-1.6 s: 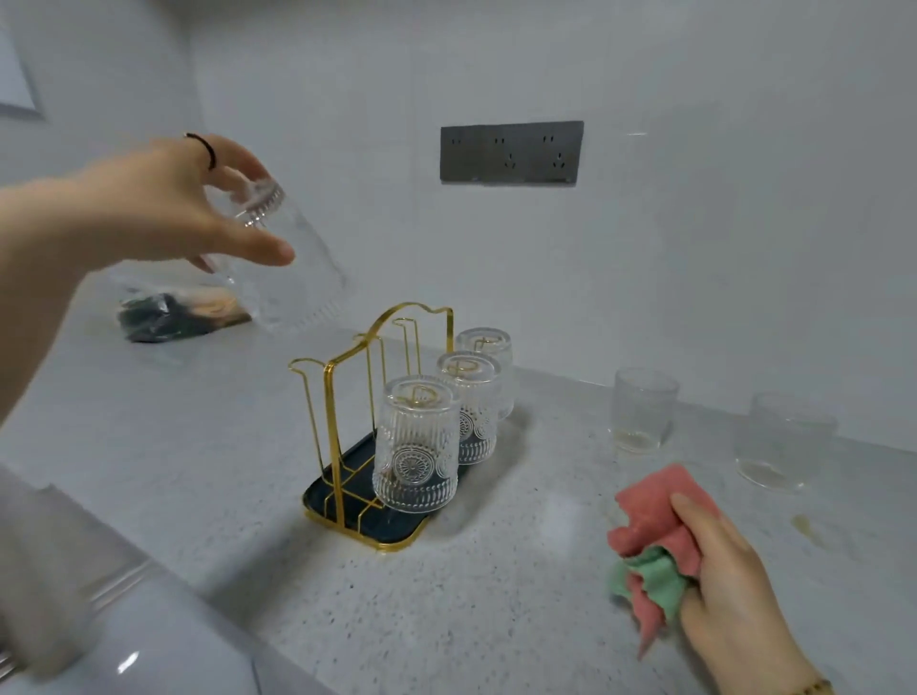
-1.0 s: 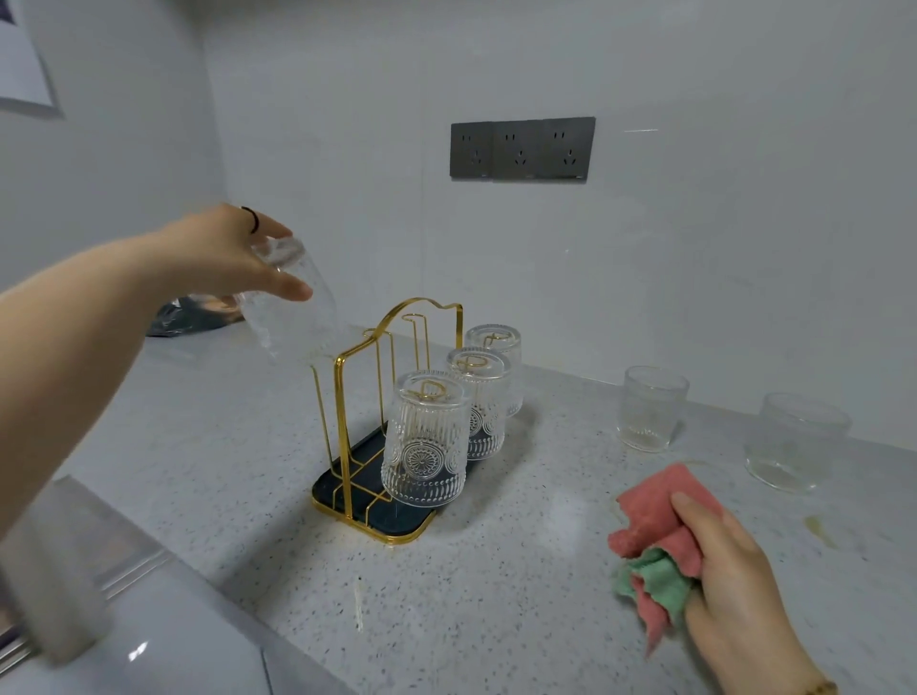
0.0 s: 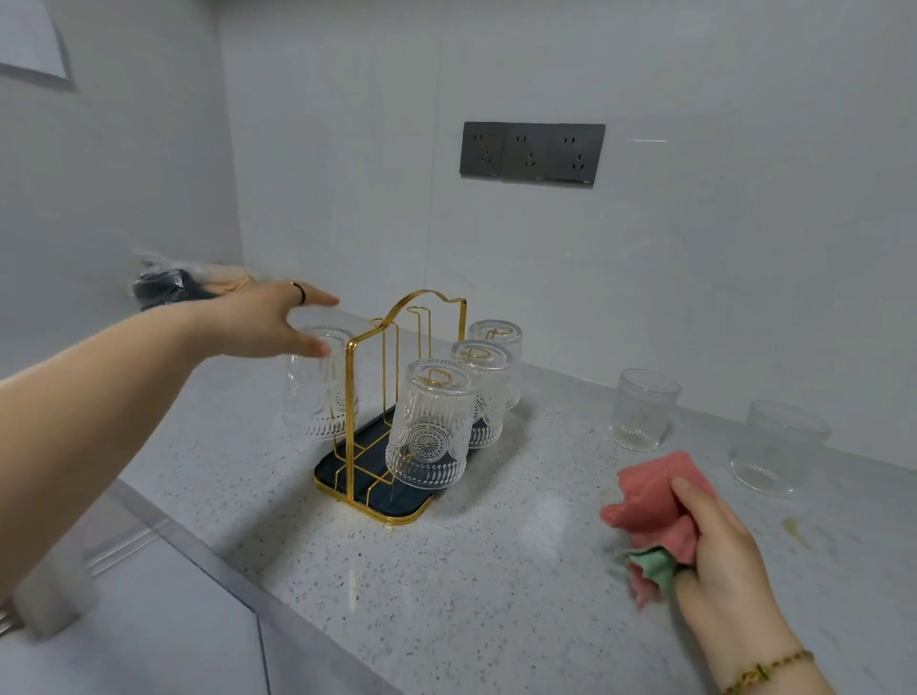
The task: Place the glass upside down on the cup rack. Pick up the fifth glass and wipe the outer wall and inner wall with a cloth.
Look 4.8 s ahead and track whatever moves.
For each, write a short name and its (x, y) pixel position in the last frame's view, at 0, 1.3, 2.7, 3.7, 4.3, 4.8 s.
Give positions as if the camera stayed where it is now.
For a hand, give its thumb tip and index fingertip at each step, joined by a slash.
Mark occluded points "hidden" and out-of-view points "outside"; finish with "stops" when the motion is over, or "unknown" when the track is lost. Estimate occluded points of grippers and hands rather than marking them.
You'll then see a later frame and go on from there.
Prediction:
pink and green cloth: (658, 520) (889, 583) (811, 542) (800, 553) (771, 506) (791, 552)
clear embossed glass: (643, 408) (643, 408) (726, 505) (708, 488) (720, 512) (735, 494)
left hand: (332, 350)/(340, 299) (676, 435)/(605, 389) (736, 511)/(743, 507) (719, 486)/(726, 492) (754, 522)/(742, 523) (758, 498)/(761, 509)
right hand: (663, 477)/(647, 484) (898, 530)/(890, 542) (785, 526)/(786, 496) (784, 556)/(770, 499) (760, 536)/(751, 474) (757, 543)/(789, 493)

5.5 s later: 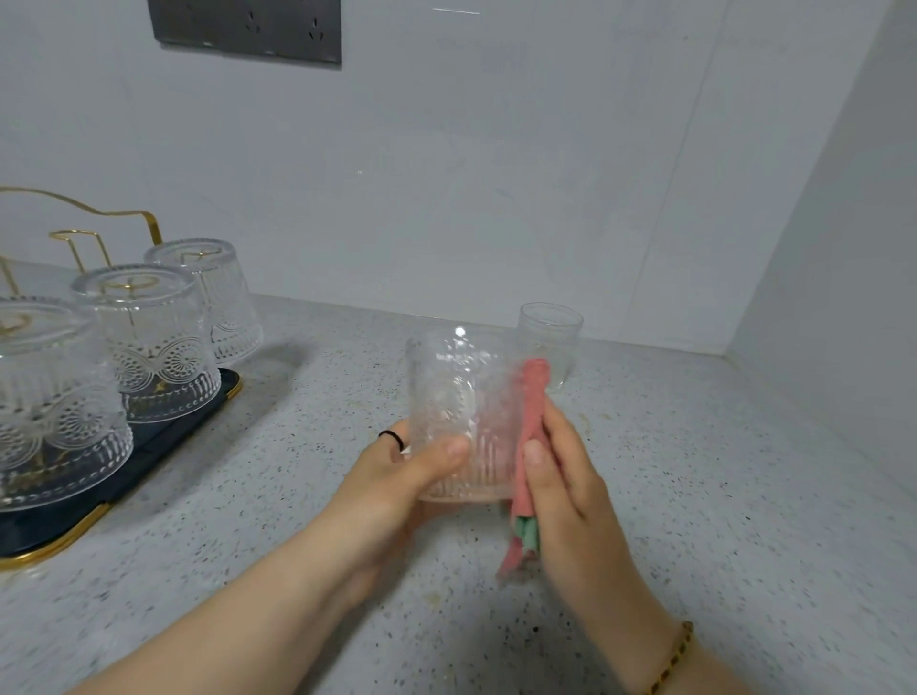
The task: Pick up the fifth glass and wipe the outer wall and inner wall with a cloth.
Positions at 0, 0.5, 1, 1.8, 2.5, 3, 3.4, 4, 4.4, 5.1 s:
pink and green cloth: (527, 461) (539, 453) (540, 453) (531, 463) (508, 453) (551, 453) (540, 435) (565, 423) (524, 468) (524, 458)
clear embossed glass: (466, 414) (473, 420) (481, 419) (469, 410) (454, 405) (490, 411) (479, 424) (493, 426) (467, 405) (464, 409)
left hand: (479, 460)/(476, 431) (483, 462)/(492, 441) (484, 459)/(516, 450) (498, 450)/(487, 436) (471, 437)/(477, 437) (480, 449)/(500, 441) (498, 474)/(481, 438) (492, 475)/(506, 452) (493, 434)/(478, 428) (480, 459)/(503, 449)
right hand: (514, 430)/(506, 370) (516, 436)/(519, 371) (530, 431)/(525, 364) (531, 432)/(514, 378) (478, 461)/(488, 386) (551, 414)/(537, 362) (520, 444)/(531, 367) (542, 429)/(553, 353) (502, 444)/(519, 386) (505, 436)/(505, 374)

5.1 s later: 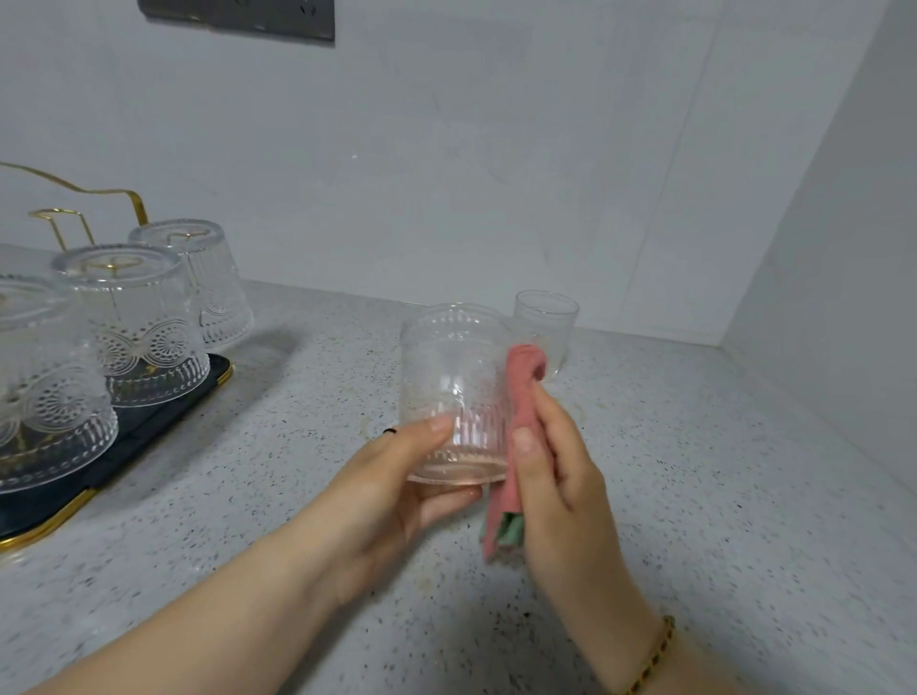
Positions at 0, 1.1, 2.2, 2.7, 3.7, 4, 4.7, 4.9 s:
pink and green cloth: (517, 444) (507, 408) (556, 433) (569, 428) (496, 487) (506, 485) (490, 483) (451, 514)
clear embossed glass: (457, 394) (462, 415) (470, 390) (480, 428) (492, 474) (494, 478) (484, 477) (465, 487)
left hand: (472, 444)/(496, 435) (503, 462)/(495, 439) (450, 412)/(438, 407) (425, 416)/(475, 419) (489, 463)/(485, 455) (456, 491)/(488, 436) (474, 465)/(485, 442) (459, 439)/(477, 473)
right hand: (498, 422)/(499, 359) (503, 436)/(505, 358) (568, 399)/(561, 395) (573, 408)/(539, 447) (448, 557)/(417, 477) (476, 519)/(446, 472) (466, 531)/(428, 475) (438, 548)/(413, 508)

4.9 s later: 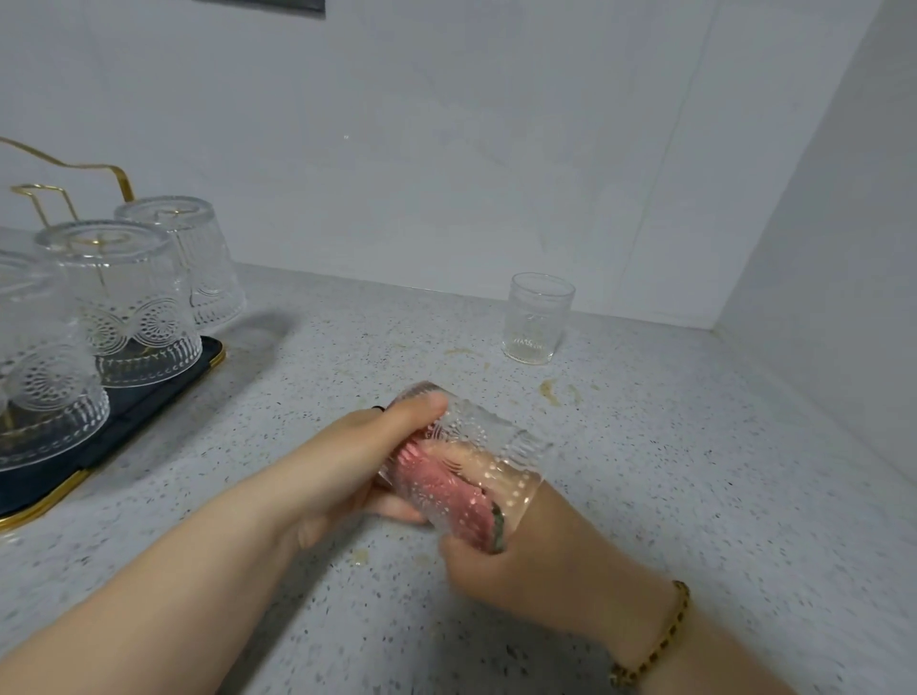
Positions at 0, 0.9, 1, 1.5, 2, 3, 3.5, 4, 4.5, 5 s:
pink and green cloth: (449, 492) (481, 463) (446, 487) (454, 476) (475, 455) (546, 423) (513, 462) (495, 485) (505, 498) (494, 497)
clear embossed glass: (463, 464) (481, 460) (464, 469) (465, 456) (472, 450) (436, 385) (398, 351) (401, 354) (418, 360) (419, 364)
left hand: (457, 417)/(474, 452) (468, 429)/(482, 414) (469, 402)/(471, 427) (479, 442)/(482, 435) (440, 451)/(474, 419) (469, 453)/(472, 402) (470, 424)/(405, 342) (460, 410)/(401, 342) (477, 432)/(416, 351) (467, 430)/(412, 359)
right hand: (435, 525)/(411, 486) (451, 513)/(422, 477) (424, 544)/(384, 472) (421, 538)/(395, 470) (439, 519)/(441, 465) (541, 396)/(541, 366) (503, 431)/(480, 424) (487, 447)/(466, 457) (493, 441)/(456, 454) (480, 442)/(443, 455)

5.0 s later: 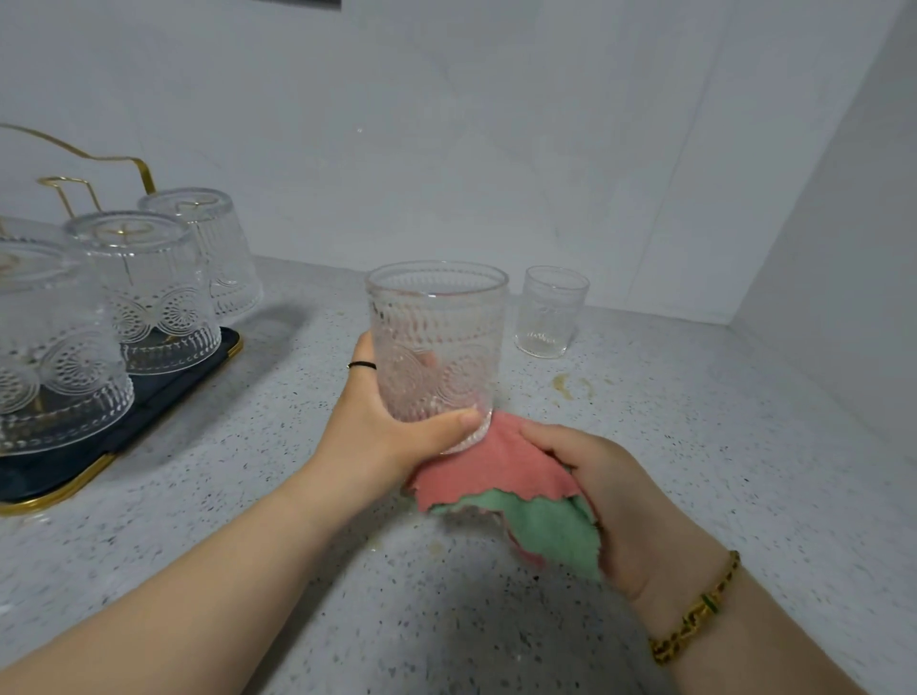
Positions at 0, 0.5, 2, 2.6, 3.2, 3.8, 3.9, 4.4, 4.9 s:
pink and green cloth: (509, 487) (622, 371) (559, 430) (553, 430) (543, 430) (543, 433) (551, 439) (551, 439) (557, 435)
clear embossed glass: (436, 354) (467, 382) (509, 402) (502, 411) (496, 411) (489, 413) (497, 410) stops
left hand: (482, 420)/(428, 349) (489, 460)/(450, 328) (521, 464)/(474, 336) (484, 361)/(488, 363) (462, 378)/(508, 405) (491, 397)/(479, 371) (536, 465)/(481, 357) (536, 463)/(488, 347) (526, 467)/(481, 335)
right hand: (495, 432)/(458, 445) (648, 346)/(631, 328) (565, 383)/(546, 407) (547, 397)/(537, 422) (525, 393)/(534, 426) (520, 391)/(525, 422) (546, 381)/(522, 405) (554, 382)/(525, 407) (562, 380)/(530, 397)

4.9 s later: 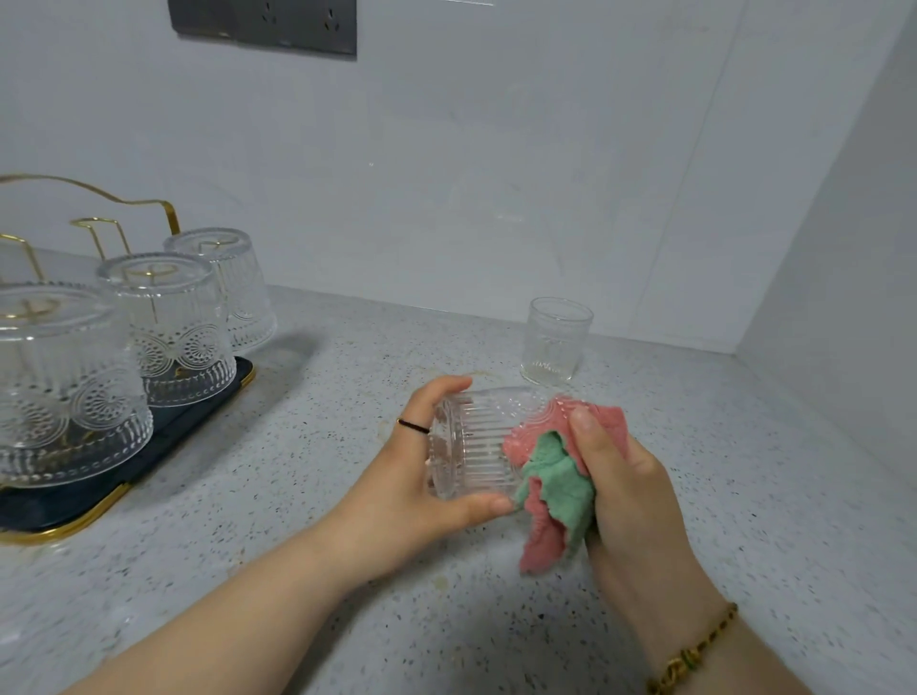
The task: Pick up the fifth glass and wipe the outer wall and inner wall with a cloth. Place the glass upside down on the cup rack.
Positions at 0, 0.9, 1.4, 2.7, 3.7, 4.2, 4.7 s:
pink and green cloth: (560, 471) (541, 476) (441, 441) (389, 465) (388, 462) (664, 468) (670, 465)
clear embossed glass: (504, 443) (414, 393) (12, 99) (47, 275) (39, 255) (32, 239) hidden
left hand: (529, 504)/(486, 373) (423, 432)/(371, 323) outside (29, 252)/(25, 202) (76, 107)/(88, 61) (476, 381)/(488, 366) (569, 365)/(510, 330)
right hand: (564, 418)/(533, 433) (540, 423)/(512, 447) (449, 386)/(418, 402) (389, 412)/(376, 407) (403, 393)/(396, 416) (681, 403)/(681, 435) (696, 411)/(690, 441)

